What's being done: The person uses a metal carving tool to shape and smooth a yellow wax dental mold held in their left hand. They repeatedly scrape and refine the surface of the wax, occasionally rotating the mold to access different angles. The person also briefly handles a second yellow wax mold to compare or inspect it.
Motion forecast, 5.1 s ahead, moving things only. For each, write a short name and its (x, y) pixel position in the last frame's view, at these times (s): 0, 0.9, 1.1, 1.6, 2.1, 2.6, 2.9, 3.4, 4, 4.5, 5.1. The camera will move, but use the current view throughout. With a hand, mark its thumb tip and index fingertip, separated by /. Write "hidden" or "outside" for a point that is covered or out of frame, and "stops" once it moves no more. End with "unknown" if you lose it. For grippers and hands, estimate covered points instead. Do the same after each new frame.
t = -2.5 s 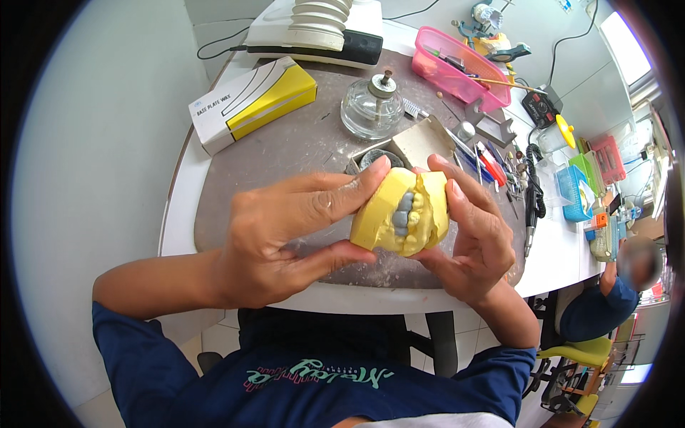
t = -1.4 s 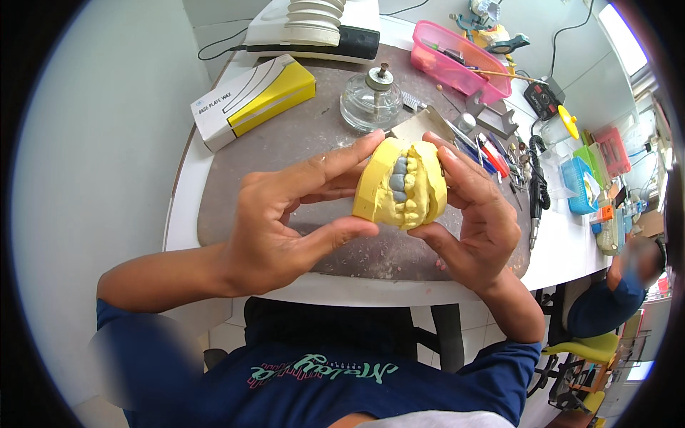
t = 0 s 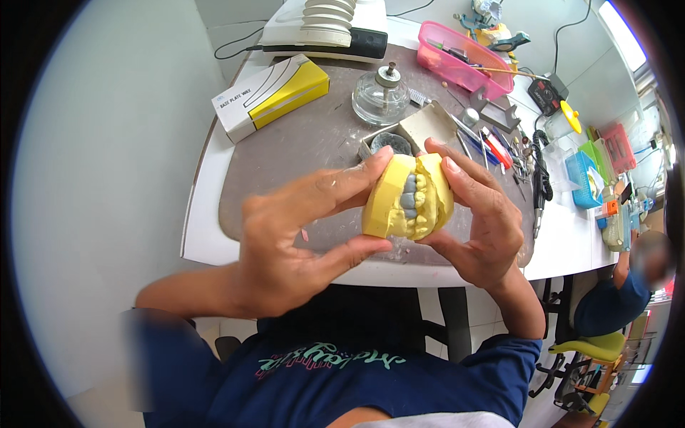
yellow dental mold with gray wax teeth: (391, 197) (360, 238) (363, 238) (343, 222) (336, 215) (339, 217) (348, 210) (352, 213) (363, 216) (359, 213) (340, 211)
yellow dental mold with black writing: (433, 196) (397, 235) (398, 236) (478, 211) (457, 199) stops
metal carving knife: hidden (467, 133) (467, 133) (467, 133) (467, 133) (467, 133) (467, 133) (461, 124) (538, 193) (475, 244) (458, 262)
left hand: (377, 256)/(377, 155) (365, 283)/(348, 205) (366, 279)/(354, 204) (330, 228)/(340, 173) (315, 216)/(332, 168) (333, 230)/(328, 173) (336, 208)/(341, 169) (328, 199)/(356, 175) (342, 207)/(366, 180) (343, 214)/(350, 171) (364, 256)/(333, 172)
right hand: (408, 238)/(438, 160) (387, 277)/(398, 209) (387, 276)/(400, 210) (468, 234)/(495, 193) (455, 222)/(465, 181) (485, 204)/(501, 175) (498, 164)/(495, 153) (477, 129)/(468, 116) (536, 178)/(542, 161) (437, 244)/(457, 202) (452, 295)/(452, 261)

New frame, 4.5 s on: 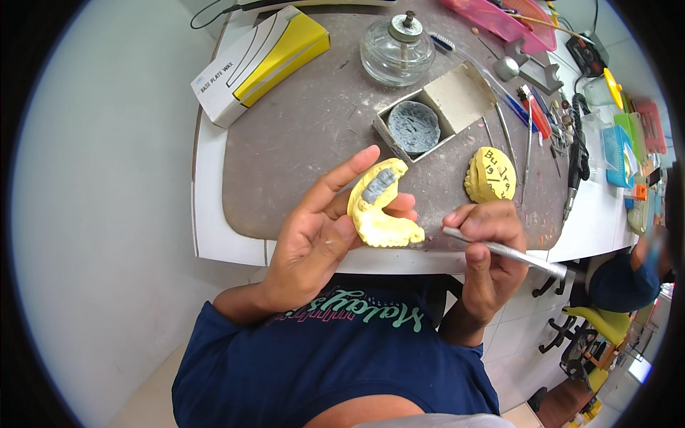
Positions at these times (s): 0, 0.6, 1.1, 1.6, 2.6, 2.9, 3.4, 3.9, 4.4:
yellow dental mold with gray wax teeth: (376, 210) (353, 209) (362, 204) (374, 199) (386, 205) (389, 216) (383, 205) (388, 227) (392, 226)
metal carving knife: (503, 251) (482, 264) (455, 250) (462, 288) (429, 297) (431, 300) (436, 287) (444, 291) (438, 286)
left hand: (356, 221)/(365, 150) (382, 254)/(341, 162) (387, 244)/(333, 152) (383, 243)/(342, 190) (374, 239)/(364, 248) (369, 246)/(368, 252) (375, 254)/(360, 235) (392, 265)/(392, 199) (392, 266)/(388, 229)
right hand: (461, 250)/(490, 199) (470, 304)/(475, 264) (441, 245)/(455, 236) (435, 282)/(460, 262) (394, 272)/(421, 277) (397, 275)/(424, 280) (408, 268)/(423, 261) (414, 260)/(427, 263) (403, 256)/(422, 261)

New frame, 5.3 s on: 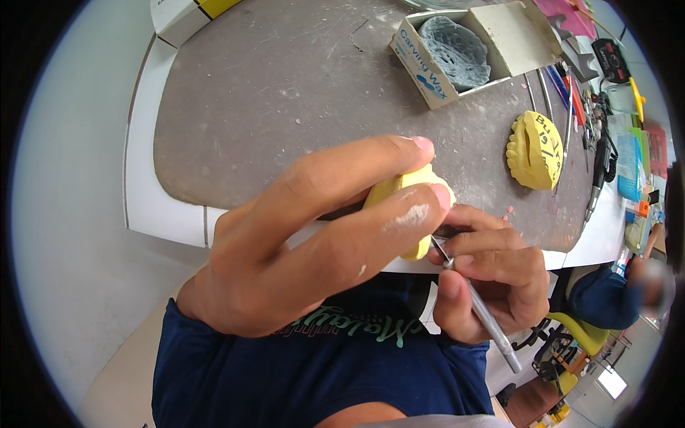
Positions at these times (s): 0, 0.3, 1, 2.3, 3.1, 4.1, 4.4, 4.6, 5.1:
yellow dental mold with gray wax teeth: (415, 195) (420, 203) (418, 203) (414, 196) (388, 186) (420, 210) (419, 210) (421, 212) (424, 218)
metal carving knife: (474, 297) (468, 298) (463, 296) (454, 297) (470, 288) stops
left hand: (402, 261)/(426, 199) (401, 262)/(422, 187) (402, 260)/(420, 192) (400, 249)/(430, 196) (375, 229)/(452, 224) (402, 255)/(429, 181) (401, 250)/(421, 177) (402, 249)/(421, 178) (404, 242)/(429, 186)
right hand: (417, 264)/(452, 262) (417, 252)/(448, 255) (412, 250)/(445, 256) (409, 248)/(443, 255) (440, 259)/(468, 248) (418, 259)/(445, 251) stops

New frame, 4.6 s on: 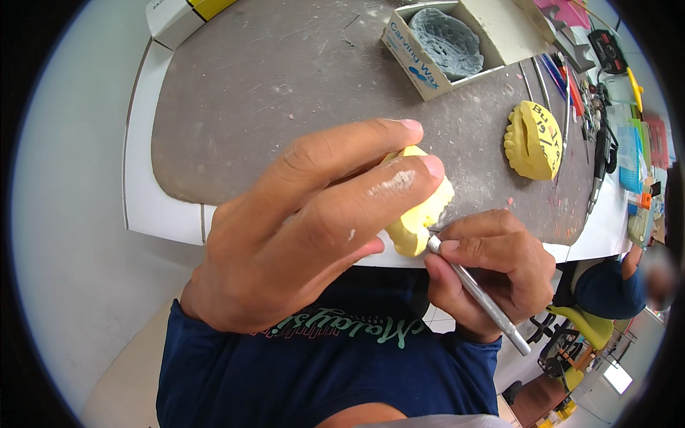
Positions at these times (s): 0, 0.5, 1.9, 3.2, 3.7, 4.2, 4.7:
yellow dental mold with gray wax teeth: (417, 205) (420, 211) (373, 196) (395, 172) (404, 178) (408, 186) (409, 186)
metal carving knife: (469, 284) (471, 284) (461, 285) (463, 275) (453, 275) stops
left hand: (400, 244)/(415, 169) (402, 237)/(423, 177) (387, 244)/(376, 164) (389, 247)/(395, 98) (389, 243)/(413, 114) (392, 245)/(423, 123) (394, 243)/(420, 125)
right hand: (417, 256)/(449, 245) (416, 260)/(448, 245) (411, 258)/(446, 248) (428, 264)/(459, 250) (420, 263)/(445, 247) stops

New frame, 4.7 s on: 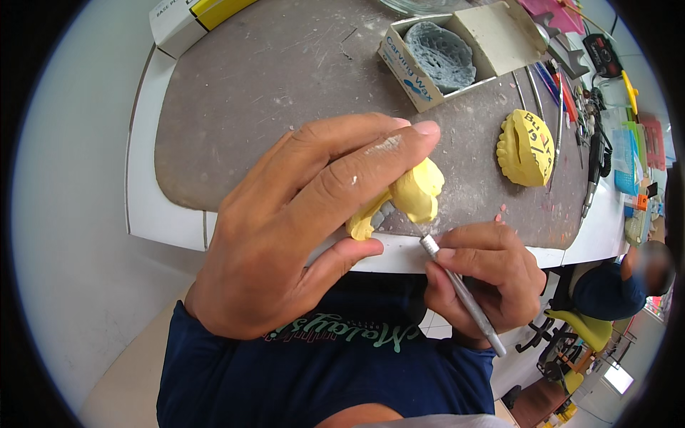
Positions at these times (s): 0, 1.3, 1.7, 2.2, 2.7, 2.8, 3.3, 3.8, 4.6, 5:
yellow dental mold with gray wax teeth: (405, 195) (350, 131) (341, 123) (341, 123) (389, 179) (391, 180) (394, 186) stops
metal carving knife: (453, 278) (481, 284) (437, 329) (505, 332) (451, 311) (448, 306) (443, 303) stops
left hand: (390, 250)/(415, 137) (348, 183)/(341, 149) (369, 301)/(383, 278) (329, 194)/(301, 72) (374, 234)/(390, 121) (372, 235)/(388, 123) (374, 222)/(395, 139) (374, 218)/(396, 140) (373, 218)/(396, 142) (380, 215)/(397, 144)
right hand: (417, 264)/(441, 250) (449, 268)/(482, 262) (399, 304)/(413, 304) (464, 319)/(500, 294) (417, 269)/(443, 266) (414, 265)/(437, 264) (411, 257)/(435, 261) stops

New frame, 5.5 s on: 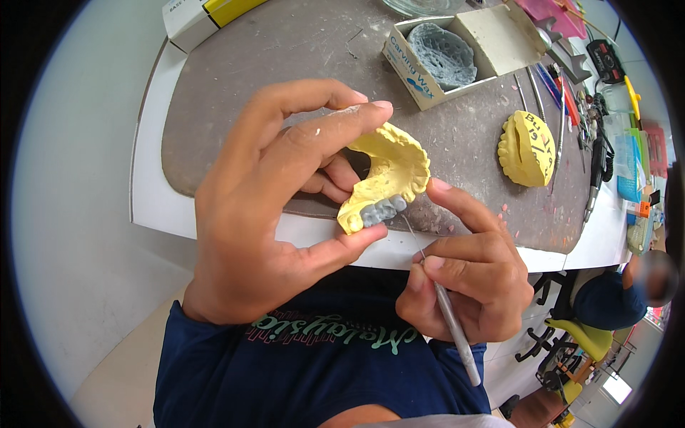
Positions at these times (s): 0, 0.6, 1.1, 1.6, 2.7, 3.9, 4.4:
yellow dental mold with gray wax teeth: (390, 175) (389, 174) (389, 173) (391, 172) (394, 174) (392, 177) (377, 154)
metal carving knife: (443, 297) (438, 293) (442, 291) (444, 289) (435, 288) (467, 295) (427, 327)
right hand: (416, 254)/(436, 255) (411, 243)/(434, 249) (408, 250)/(434, 250) (406, 245)/(432, 248) (411, 242)/(434, 248) (423, 256)/(457, 252) (384, 312)/(398, 303)

